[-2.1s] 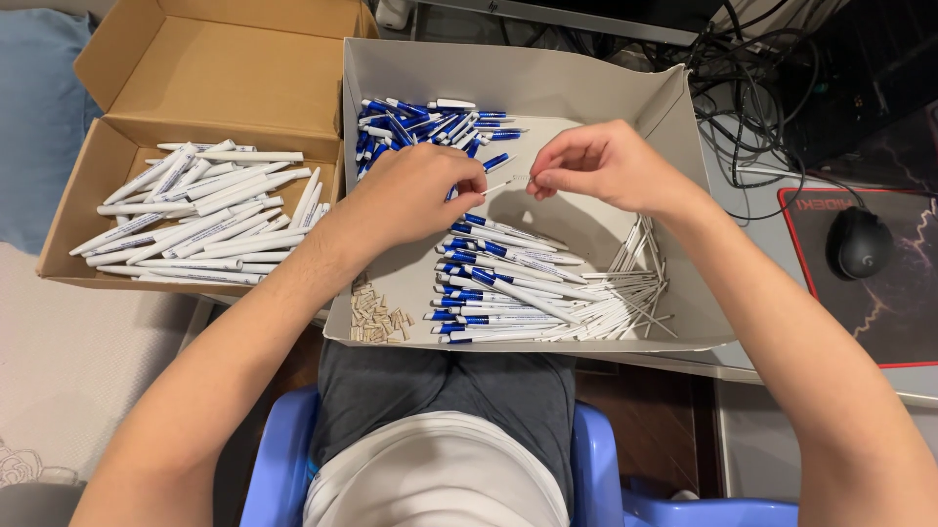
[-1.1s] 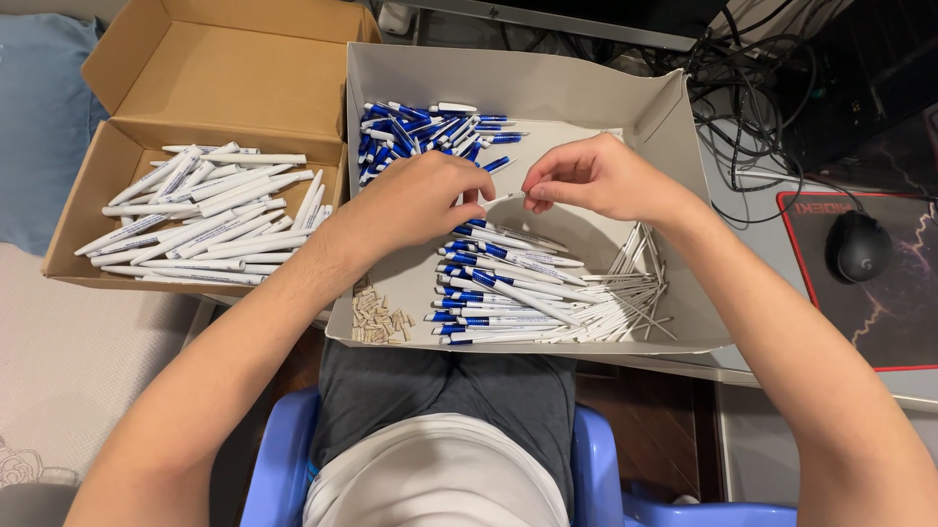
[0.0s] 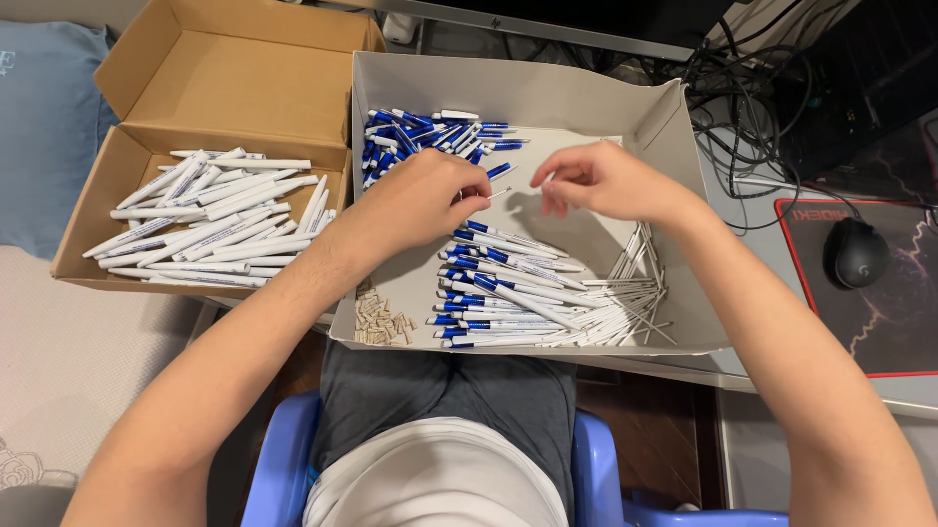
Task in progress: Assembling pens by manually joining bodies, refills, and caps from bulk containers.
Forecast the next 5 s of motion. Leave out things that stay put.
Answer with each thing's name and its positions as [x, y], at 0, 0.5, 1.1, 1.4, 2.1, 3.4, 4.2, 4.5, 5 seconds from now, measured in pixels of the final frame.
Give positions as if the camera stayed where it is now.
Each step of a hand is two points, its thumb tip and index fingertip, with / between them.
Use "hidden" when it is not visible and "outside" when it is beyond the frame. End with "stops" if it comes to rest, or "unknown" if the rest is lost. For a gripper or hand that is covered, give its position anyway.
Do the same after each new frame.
thin white ink refill: [494, 195] [498, 196] [498, 199] [501, 206] [527, 177] [545, 147] [557, 149] hidden hidden
white pen barrel: hidden hidden hidden hidden hidden [282, 35] [474, 148] [476, 167] [482, 192]
left hand: [481, 198]/[485, 205] [486, 206]/[487, 212] [482, 202]/[489, 210] [487, 204]/[495, 212] [492, 168]/[502, 161] [247, 2]/[234, 11] [434, 156]/[416, 161] [437, 178]/[447, 156] [467, 215]/[481, 204]
right hand: [552, 191]/[533, 192] [526, 195]/[511, 182] [527, 195]/[526, 199] [520, 205]/[520, 215] [540, 157]/[531, 159] [547, 147]/[528, 148] [541, 151]/[534, 152] [538, 167]/[522, 159] [529, 167]/[500, 146]

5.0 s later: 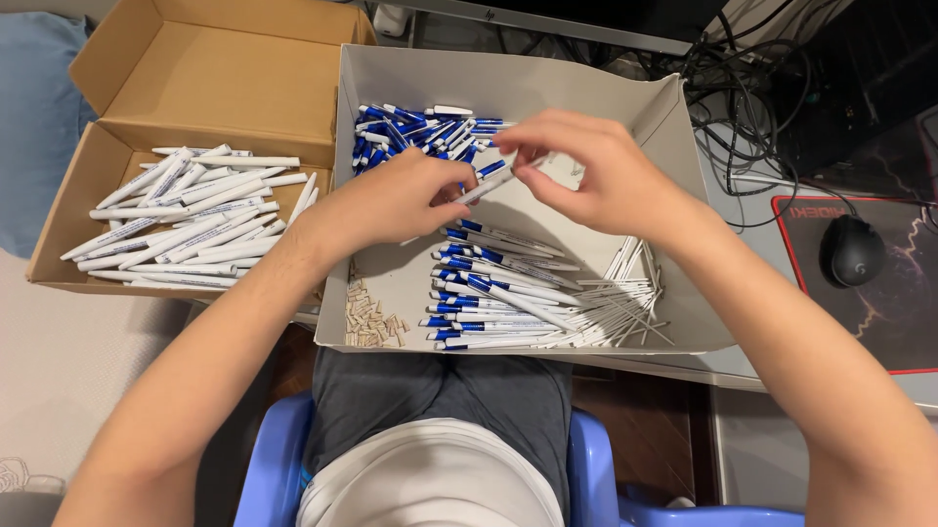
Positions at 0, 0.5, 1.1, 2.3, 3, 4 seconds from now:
white pen barrel: [475, 192] [462, 146] [445, 151] [436, 133] [428, 140] [463, 168]
blue pen cap with white clip: [491, 168] [491, 168] [497, 167] hidden hidden [478, 183]
left hand: [459, 214]/[474, 203] [463, 179]/[478, 86] [434, 178]/[469, 118] [437, 158]/[446, 105] [424, 165]/[437, 113] [458, 200]/[481, 135]
right hand: [523, 166]/[493, 144] [523, 173]/[516, 164] [498, 173]/[522, 166] [480, 243]/[485, 253] [377, 302]/[388, 296] [508, 161]/[506, 146]

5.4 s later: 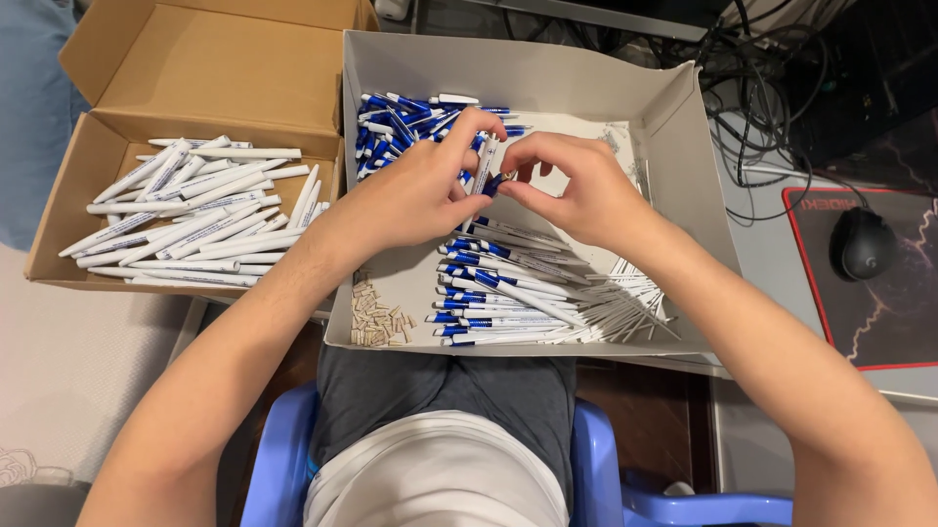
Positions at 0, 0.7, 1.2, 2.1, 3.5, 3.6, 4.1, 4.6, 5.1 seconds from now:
white pen barrel: [481, 174] [485, 179] [485, 177] [480, 172] [489, 234] [490, 231] [488, 223] stops
blue pen cap with white clip: [494, 184] [499, 186] [497, 188] [551, 172] [547, 220] [546, 216] [553, 210] [549, 207] [542, 211]
left hand: [478, 202]/[500, 135] [480, 205]/[505, 138] [480, 205]/[506, 139] [475, 200]/[506, 118] [480, 246]/[518, 226] [484, 239]/[519, 223] [475, 232]/[498, 215] stops
right hand: [510, 184]/[500, 171] [512, 181]/[505, 163] [512, 184]/[506, 175] [549, 169]/[539, 149] [531, 225]/[526, 211] [535, 225]/[527, 213] [541, 219]/[537, 214] [547, 214]/[525, 188] [555, 209]/[544, 215]

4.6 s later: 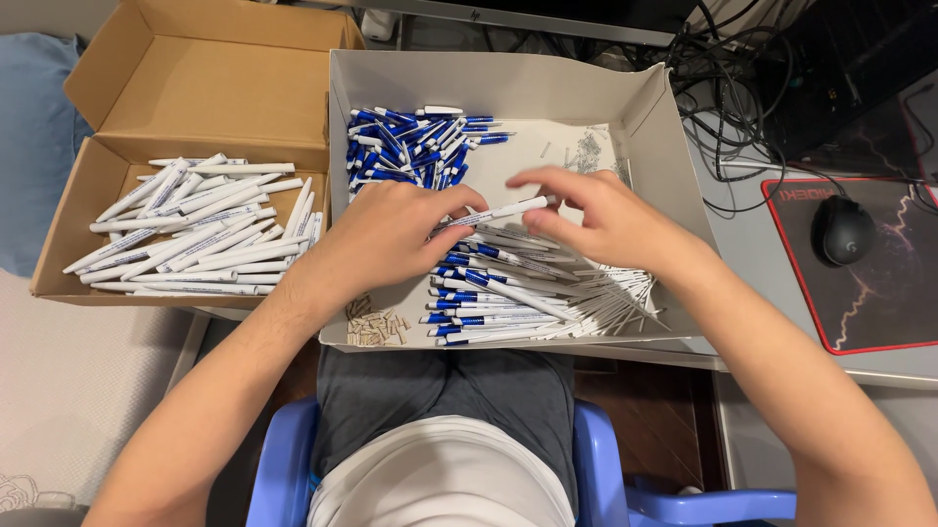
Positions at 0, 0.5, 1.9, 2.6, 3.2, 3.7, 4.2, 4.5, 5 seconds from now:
white pen barrel: [476, 218] [473, 222] [477, 226] [476, 235] [480, 240] [466, 242] [467, 246] [468, 245] [486, 231]
blue pen cap with white clip: [532, 203] [525, 209] [524, 216] [524, 229] [520, 241] [511, 240] [512, 243] [522, 235] [530, 203]
left hand: [464, 228]/[478, 213] [463, 230]/[477, 215] [468, 232]/[475, 222] [470, 244]/[478, 234] [466, 246]/[477, 237] [456, 249]/[472, 238] [457, 254]/[471, 242] [457, 251]/[471, 242] [474, 245]/[491, 239]
right hand: [530, 210]/[508, 187] [538, 206]/[529, 213] [535, 209]/[536, 229] [534, 214]/[546, 239] [532, 229]/[541, 254] [526, 225]/[548, 254] [521, 230]/[531, 250] [524, 235]/[515, 225] [527, 222]/[511, 180]

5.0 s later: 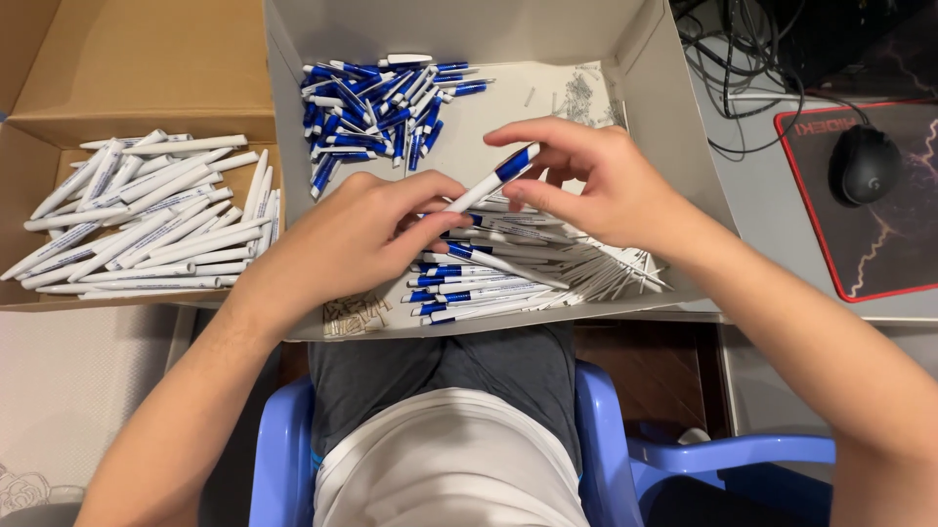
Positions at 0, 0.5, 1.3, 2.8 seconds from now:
white pen barrel: [466, 201] [504, 158] [516, 200] [513, 222]
blue pen cap with white clip: [516, 162] [520, 59] [482, 118] [466, 214]
left hand: [450, 220]/[469, 211] [416, 168]/[420, 186] [408, 173]/[413, 192] [409, 158]/[407, 161]
right hand: [510, 189]/[487, 140] [516, 85]/outside [484, 149]/[462, 73] [592, 231]/[589, 231]

